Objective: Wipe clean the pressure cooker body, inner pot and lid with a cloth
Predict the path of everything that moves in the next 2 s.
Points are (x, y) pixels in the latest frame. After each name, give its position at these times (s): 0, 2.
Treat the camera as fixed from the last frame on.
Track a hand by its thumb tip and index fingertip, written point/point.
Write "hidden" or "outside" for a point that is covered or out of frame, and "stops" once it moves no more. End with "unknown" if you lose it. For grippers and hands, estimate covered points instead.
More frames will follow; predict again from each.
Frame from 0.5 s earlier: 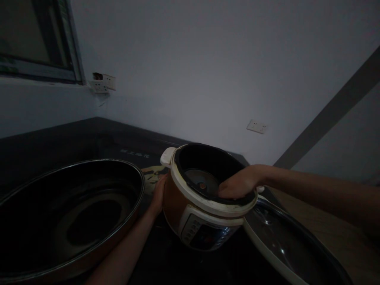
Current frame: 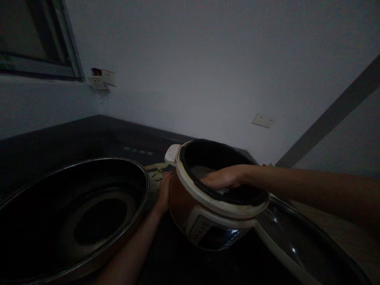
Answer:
dark cleaning cloth: (220, 190) (232, 171)
right hand: (188, 192)/(191, 203) (220, 170)/(213, 166)

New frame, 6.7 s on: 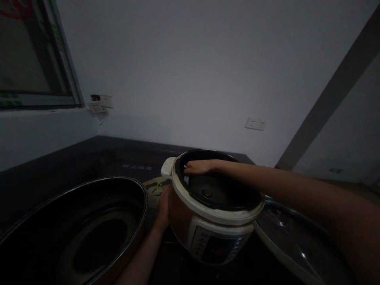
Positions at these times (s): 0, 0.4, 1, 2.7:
dark cleaning cloth: (188, 177) (209, 169) (190, 177) (193, 177)
right hand: (184, 172)/(188, 176) (205, 162)/(204, 169) (187, 184)/(188, 184) (186, 184)/(191, 187)

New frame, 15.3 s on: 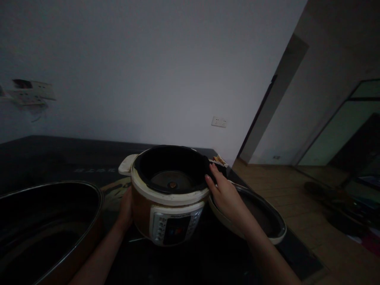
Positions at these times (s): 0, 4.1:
brown and white pressure cooker body: (170, 196) (180, 199)
dark cleaning cloth: (214, 173) (190, 149)
right hand: (205, 177)/(208, 166) (191, 151)/(186, 150)

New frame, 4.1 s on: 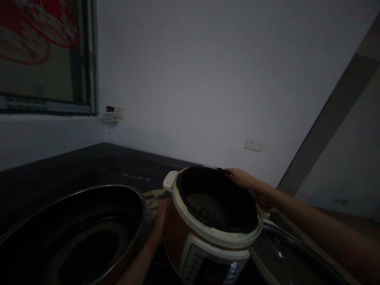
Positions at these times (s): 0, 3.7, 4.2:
dark cleaning cloth: (224, 173) (170, 177) (180, 205)
right hand: (225, 175)/(219, 173) (166, 180)/(162, 178) (189, 248)/(173, 230)

